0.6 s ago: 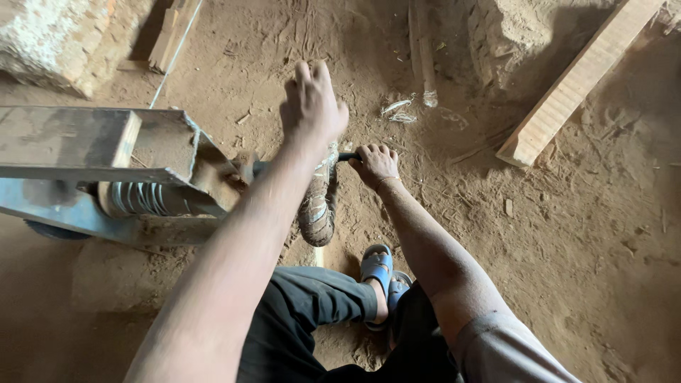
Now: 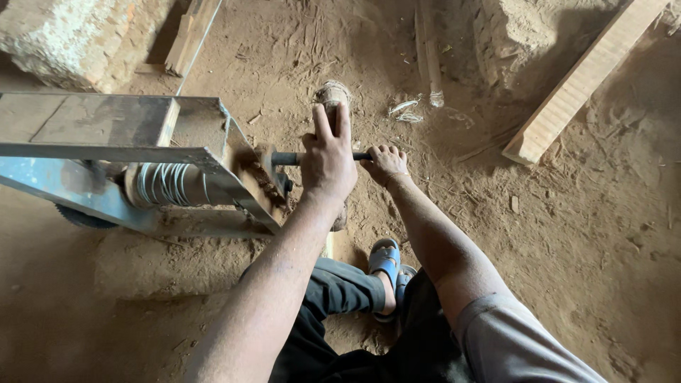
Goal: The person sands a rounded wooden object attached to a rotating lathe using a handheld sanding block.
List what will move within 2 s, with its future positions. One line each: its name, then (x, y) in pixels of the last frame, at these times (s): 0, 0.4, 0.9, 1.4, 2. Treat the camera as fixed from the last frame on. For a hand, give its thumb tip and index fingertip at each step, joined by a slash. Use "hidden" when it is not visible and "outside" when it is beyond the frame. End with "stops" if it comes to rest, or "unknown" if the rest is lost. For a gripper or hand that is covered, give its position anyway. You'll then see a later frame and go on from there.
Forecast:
left hand: (337, 152)/(338, 101) (341, 142)/(337, 87) (342, 135)/(338, 83) (342, 122)/(338, 87) (344, 110)/(338, 93)
right hand: (362, 164)/(370, 154) (361, 170)/(369, 162) (359, 178)/(367, 170) (359, 185)/(368, 179) (356, 194)/(370, 190)

